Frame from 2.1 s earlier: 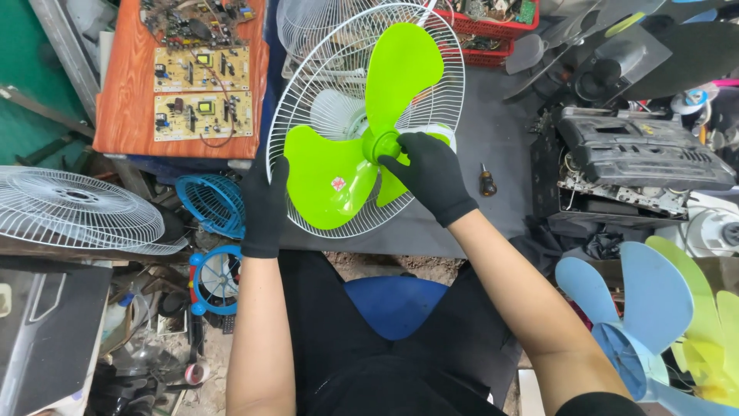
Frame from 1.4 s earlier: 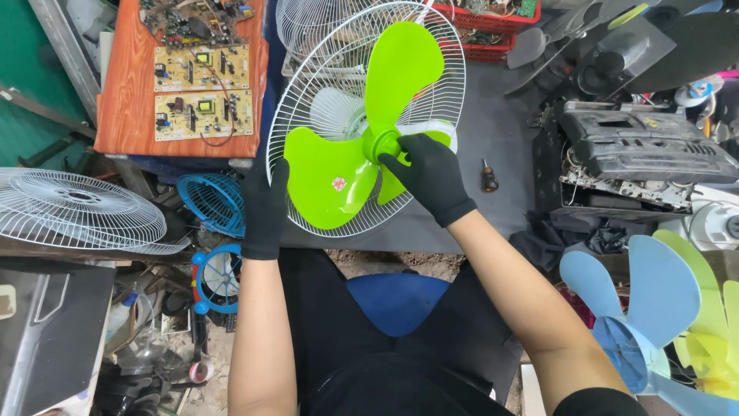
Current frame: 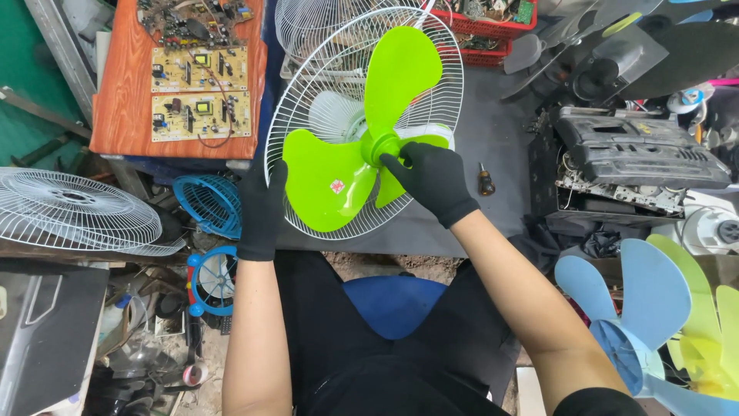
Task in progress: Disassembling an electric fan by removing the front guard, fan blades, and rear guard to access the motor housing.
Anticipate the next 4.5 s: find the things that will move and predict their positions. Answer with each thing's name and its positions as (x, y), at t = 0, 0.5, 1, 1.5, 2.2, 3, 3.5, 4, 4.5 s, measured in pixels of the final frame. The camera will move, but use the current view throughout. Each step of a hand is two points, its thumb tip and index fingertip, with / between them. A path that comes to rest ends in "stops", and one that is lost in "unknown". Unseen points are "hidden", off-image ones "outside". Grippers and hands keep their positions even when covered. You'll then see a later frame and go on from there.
right hand: (384, 158)/(400, 157) (387, 154)/(402, 164) (384, 151)/(399, 165) (378, 156)/(398, 165) (384, 170)/(395, 143) (382, 170)/(393, 144) (382, 163)/(396, 149) (387, 165)/(387, 149) (375, 166)/(398, 146)

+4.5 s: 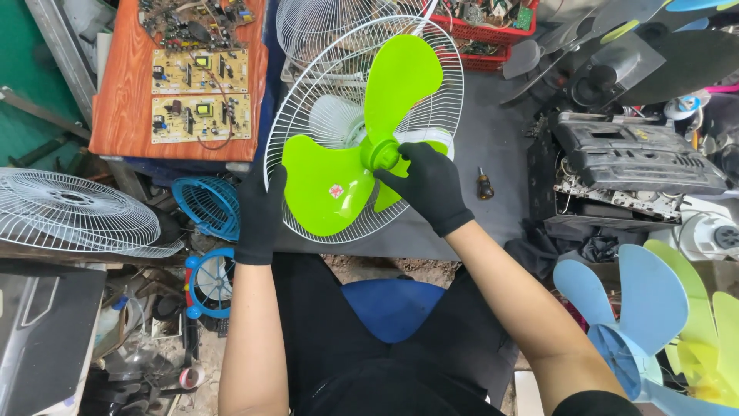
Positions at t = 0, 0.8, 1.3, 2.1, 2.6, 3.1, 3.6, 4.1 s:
right hand: (375, 171)/(398, 151) (381, 169)/(397, 151) (376, 175)/(390, 138) (376, 163)/(399, 154) (384, 172)/(379, 148) (387, 166)/(402, 170) (375, 171)/(399, 158) (406, 149)/(394, 166)

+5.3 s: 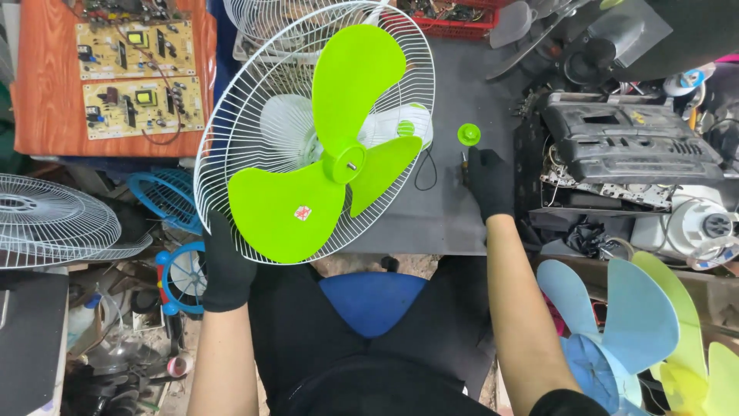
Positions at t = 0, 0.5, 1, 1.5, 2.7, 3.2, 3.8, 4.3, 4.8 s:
green three-blade fan propeller: (344, 162) (326, 189) (327, 181) (329, 171) (327, 177) (335, 182) (326, 151) (533, 40) (481, 70)
white fan body with rear wire guard: (320, 135) (304, 174) (329, 174) (338, 168) (338, 173) (358, 162) (341, 169) (330, 166) (305, 190)
white guard lock nut: hidden hidden hidden hidden hidden hidden hidden (323, 167) (295, 191)
left hand: (206, 203)/(225, 176) (203, 253)/(233, 220) (242, 240)/(273, 215) (254, 226)/(283, 206) (251, 228)/(279, 212) (273, 233)/(288, 227) (273, 232)/(284, 214) (251, 230)/(271, 227) (243, 253)/(229, 232)
right hand: (471, 149)/(470, 160) (419, 155)/(419, 154) (453, 131)/(469, 132) (467, 119)/(490, 113) (318, 197)/(313, 173) (325, 197)/(317, 176) (309, 166)/(299, 132) (498, 38)/outside (465, 75)/(478, 56)

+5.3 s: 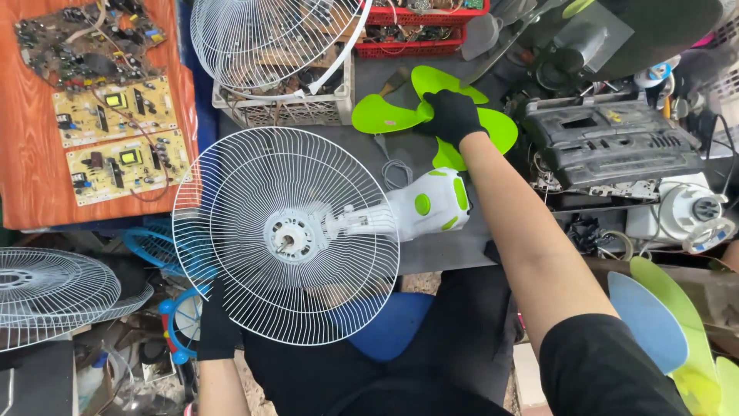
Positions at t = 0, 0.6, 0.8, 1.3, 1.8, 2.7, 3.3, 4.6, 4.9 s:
white fan body with rear wire guard: (298, 233) (298, 232) (297, 225) (305, 217) (308, 213) (323, 202) (327, 199) (321, 204) (331, 202)
white guard lock nut: (290, 238) (290, 235) (289, 227) (296, 222) (299, 217) (308, 225) (309, 217) (304, 216) (302, 222)
left hand: (223, 284)/(223, 271) (229, 285)/(224, 271) (208, 280)/(214, 272) (226, 267)/(235, 267) (229, 273)/(235, 266) (263, 296)/(259, 281) (260, 287)/(256, 275) (251, 282)/(249, 284) (256, 293)/(255, 273)
right hand: (414, 128)/(424, 94) (426, 139)/(435, 108) (438, 141)/(456, 122) (474, 160)/(485, 172) (466, 160)/(485, 168) (309, 241)/(312, 205) (308, 234)/(305, 201) (314, 236)/(297, 204) (314, 239)/(295, 217)

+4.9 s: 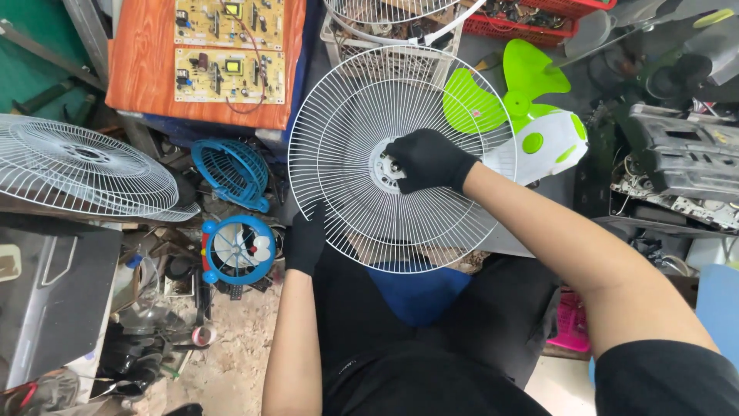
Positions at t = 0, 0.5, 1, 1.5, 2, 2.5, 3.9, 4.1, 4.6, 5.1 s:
left hand: (315, 229)/(317, 210) (315, 228)/(317, 212) (320, 223)/(324, 208) (320, 227)/(322, 213) (323, 230)/(322, 221) (322, 225)/(324, 216) (326, 210)/(318, 215) stops
right hand: (399, 184)/(389, 157) (390, 181)/(394, 146) (395, 182)/(389, 151) (383, 180)/(395, 151) (392, 182)/(389, 155) (393, 183)/(400, 149) (389, 180)/(390, 148) (396, 182)/(386, 154) (383, 182)/(401, 151) (390, 183)/(394, 152)

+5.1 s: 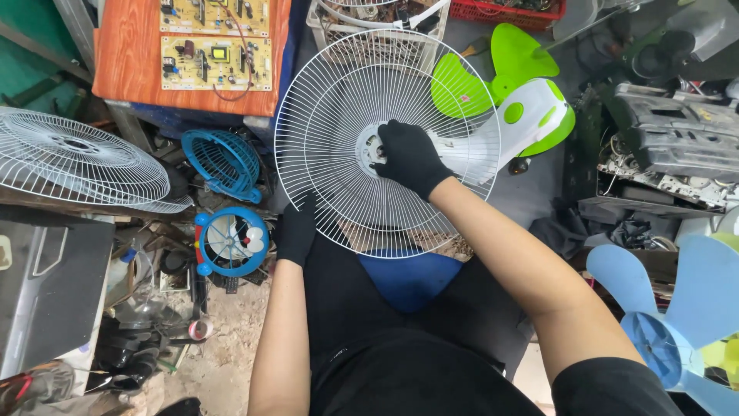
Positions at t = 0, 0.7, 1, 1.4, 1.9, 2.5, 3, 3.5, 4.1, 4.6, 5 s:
right hand: (378, 166)/(381, 135) (370, 160)/(384, 131) (382, 169)/(371, 139) (374, 166)/(385, 129) (375, 167)/(380, 135) (367, 164)/(383, 135) (375, 167)/(381, 136) (365, 162)/(383, 137) (372, 167)/(376, 131) (363, 159)/(382, 128) (369, 163)/(372, 134)

